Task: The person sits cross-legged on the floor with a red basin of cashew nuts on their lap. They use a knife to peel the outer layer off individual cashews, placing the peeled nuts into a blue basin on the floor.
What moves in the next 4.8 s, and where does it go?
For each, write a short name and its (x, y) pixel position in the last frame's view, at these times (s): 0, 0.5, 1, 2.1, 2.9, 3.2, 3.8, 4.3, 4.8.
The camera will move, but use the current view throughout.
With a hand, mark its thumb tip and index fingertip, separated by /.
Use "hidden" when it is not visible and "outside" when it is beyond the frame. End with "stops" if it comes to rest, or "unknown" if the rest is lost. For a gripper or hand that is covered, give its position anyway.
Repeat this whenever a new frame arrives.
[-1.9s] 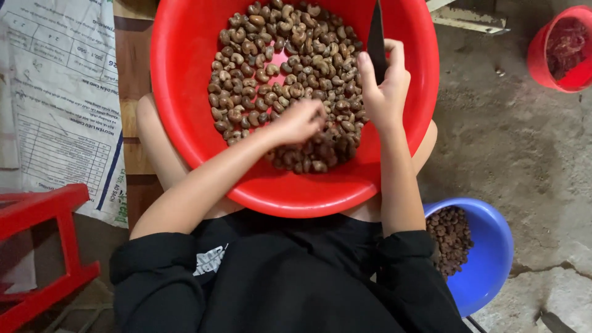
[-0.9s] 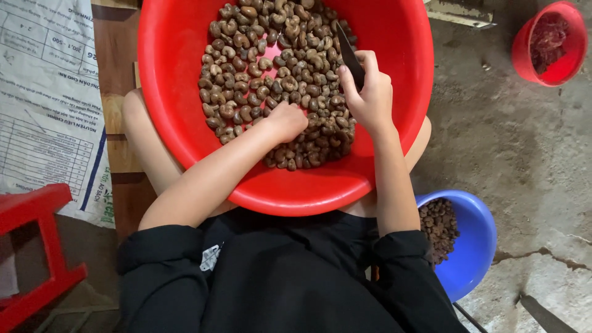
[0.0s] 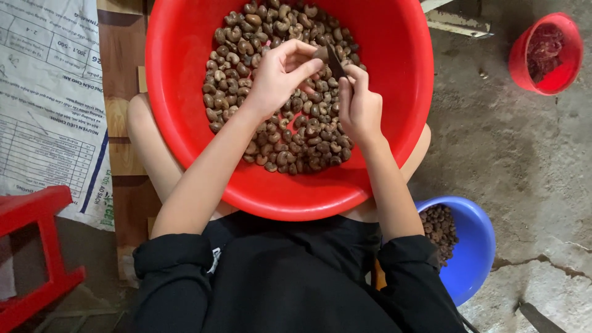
dark-bladed knife: (337, 67) (345, 67) (353, 67) (335, 76) (357, 61) (354, 62) (342, 65) (363, 59) (490, 94)
brown cashew nut: (321, 55) (324, 58) (334, 71) (310, 59) (335, 77) (333, 67) (321, 52) (359, 80) hidden
left hand: (319, 64)/(322, 55) (322, 67)/(324, 57) (330, 82)/(337, 65) (310, 66)/(307, 50) (333, 85)/(338, 71) (327, 76)/(336, 59) (317, 63)/(319, 49) (343, 91)/(348, 77) (310, 106)/(313, 99)
right hand: (344, 82)/(350, 66) (349, 80)/(356, 66) (342, 83)/(357, 57) (342, 82)/(348, 71) (343, 78)/(358, 53) (350, 75)/(359, 56) (345, 79)/(351, 64) (348, 75)/(367, 53) (471, 88)/(490, 91)

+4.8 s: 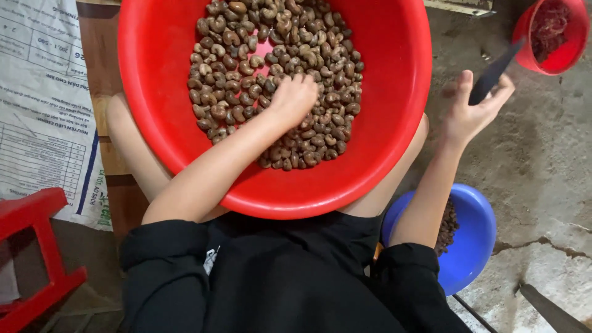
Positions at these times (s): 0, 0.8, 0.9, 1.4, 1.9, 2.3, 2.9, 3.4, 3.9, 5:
dark-bladed knife: (490, 79) (359, 43) (346, 48) (327, 67) (331, 68) (337, 62) (334, 68) (358, 45) (351, 50) (389, 53)
brown cashew nut: hidden (319, 77) (311, 67) (306, 61) (313, 65) (305, 48) (303, 55) (308, 70) (316, 64) (359, 87)
left hand: (305, 98)/(307, 90) (316, 88)/(323, 71) (311, 79)/(313, 60) (305, 72)/(308, 52) (309, 70)/(315, 64) (300, 58)/(303, 52) (304, 66)/(306, 48) (308, 79)/(310, 68) (318, 80)/(314, 57) (362, 94)/(361, 79)
right hand: (470, 73)/(491, 75) (359, 60)/(367, 46) (350, 67)/(357, 50) (335, 75)/(339, 62) (339, 75)/(344, 61) (339, 75)/(343, 59) (337, 77)/(343, 59) (353, 62)/(356, 43) (345, 68)/(350, 44) (365, 72)/(386, 39)

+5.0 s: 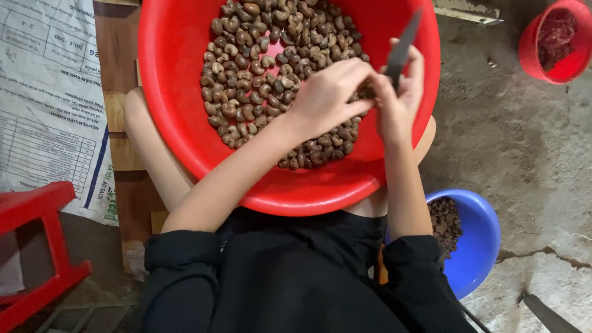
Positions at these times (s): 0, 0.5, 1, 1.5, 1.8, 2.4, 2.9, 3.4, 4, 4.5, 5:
dark-bladed knife: (400, 56) (476, 96) (408, 67) (334, 62) (343, 62) (350, 68) (342, 73) (357, 59) (338, 70) (342, 64) (477, 70)
brown cashew nut: hidden hidden (347, 100) (312, 53) (317, 58) (323, 60) (322, 58) (333, 85) (319, 59) (320, 64) (438, 100)
left hand: (372, 96)/(371, 82) (334, 133)/(338, 134) (342, 107)/(346, 100) (312, 66)/(312, 48) (314, 73)/(315, 53) (321, 73)/(322, 58) (316, 67)/(319, 56) (331, 93)/(335, 81) (317, 68)/(316, 49) (320, 72)/(322, 58) (363, 85)/(360, 70)
right hand: (375, 74)/(397, 42) (461, 93)/(480, 92) (411, 82)/(415, 67) (343, 71)/(350, 59) (347, 74)/(355, 62) (350, 80)/(358, 66) (348, 80)/(354, 67) (343, 84)/(360, 50) (350, 82)/(355, 66) (350, 81)/(357, 66) (449, 78)/(464, 75)

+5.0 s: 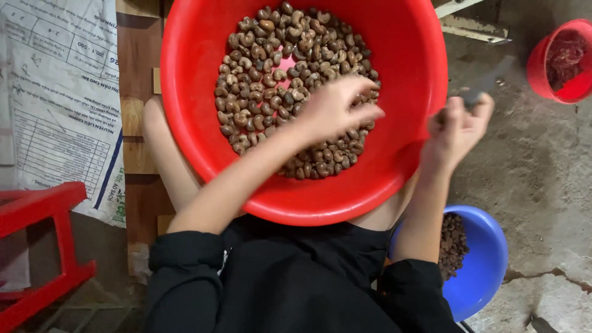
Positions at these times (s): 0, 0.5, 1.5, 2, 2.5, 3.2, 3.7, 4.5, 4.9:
dark-bladed knife: (481, 91) (483, 116) (345, 76) (346, 81) (339, 82) (368, 71) (345, 86) (364, 78) (354, 85)
brown cashew nut: hidden hidden (328, 63) (320, 65) (322, 67) (348, 88) (337, 77) (339, 87) (337, 85)
left hand: (370, 100)/(367, 86) (265, 47)/(270, 41) (325, 69)/(326, 55) (319, 76)/(312, 59) (319, 75)/(313, 66) (344, 95)/(348, 84) (336, 86)/(339, 76) (340, 97)/(341, 81) (335, 92)/(340, 88)
right hand: (453, 97)/(468, 94) (472, 114)/(476, 118) (351, 88)/(357, 78) (349, 92)/(357, 80) (346, 94)/(353, 84) (355, 86)/(367, 66) (354, 96)/(358, 86) (364, 92)/(369, 74) (359, 95)/(361, 84)

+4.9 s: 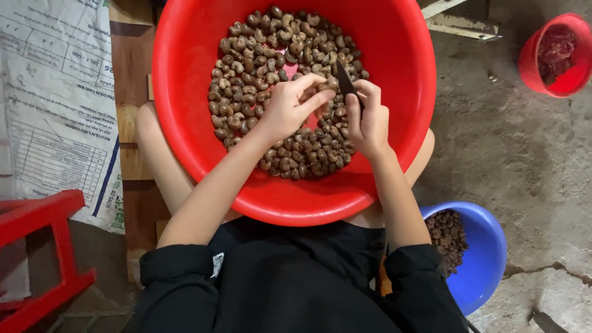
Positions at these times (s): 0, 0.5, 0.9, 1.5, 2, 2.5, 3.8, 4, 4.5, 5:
dark-bladed knife: (346, 85) (365, 77) (349, 78) (484, 96) (488, 123) (442, 110) (336, 108) (348, 102) (362, 96) (356, 99)
brown cashew nut: hidden hidden hidden hidden hidden hidden (324, 102) (328, 102) (337, 118) (339, 111)
left hand: (327, 93)/(331, 88) (332, 88)/(336, 93) (336, 95)/(337, 95) (334, 115)/(329, 99) (368, 129)/(371, 105) (306, 181)/(310, 170) (322, 108)/(315, 104) (323, 110)/(306, 111) (333, 124)/(341, 112) (335, 116)/(330, 102)
right hand: (351, 95)/(353, 83) (366, 92)/(367, 81) (357, 89)/(359, 78) (457, 98)/(482, 91) (472, 123)/(482, 124) (428, 112)/(432, 115) (344, 114)/(347, 107) (345, 114)/(352, 106) (351, 113)/(369, 88) (340, 119)/(360, 84)

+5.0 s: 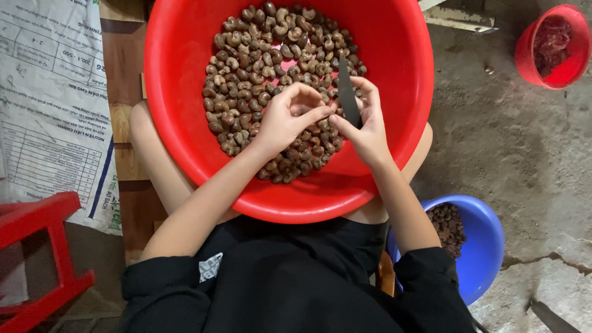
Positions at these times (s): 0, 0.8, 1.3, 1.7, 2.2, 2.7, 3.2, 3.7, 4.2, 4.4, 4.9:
dark-bladed knife: (348, 94) (325, 105) (327, 103) (336, 100) (337, 99) (346, 96) (350, 98) (337, 93) (364, 78) (406, 83) (470, 96)
brown cashew nut: (330, 106) (311, 94) (312, 97) (316, 98) (316, 100) (326, 114) (331, 107) (318, 87) (354, 109) (391, 108) hidden
left hand: (327, 112)/(322, 98) (312, 101)/(308, 85) (315, 104)/(309, 90) (320, 108)/(316, 96) (316, 111)/(311, 96) (321, 119)/(328, 108) (325, 110)/(332, 99) (311, 94)/(313, 82) (349, 116)/(352, 102) (362, 111)/(366, 92) (279, 101)/(280, 99)
right hand: (331, 115)/(351, 78) (336, 113)/(338, 103) (336, 114)/(338, 106) (343, 111)/(345, 102) (343, 112)/(346, 101) (342, 107)/(350, 88) (336, 110)/(355, 87) (339, 109)/(343, 96) (369, 98)/(368, 80) (401, 100)/(414, 80) (457, 96)/(470, 97)

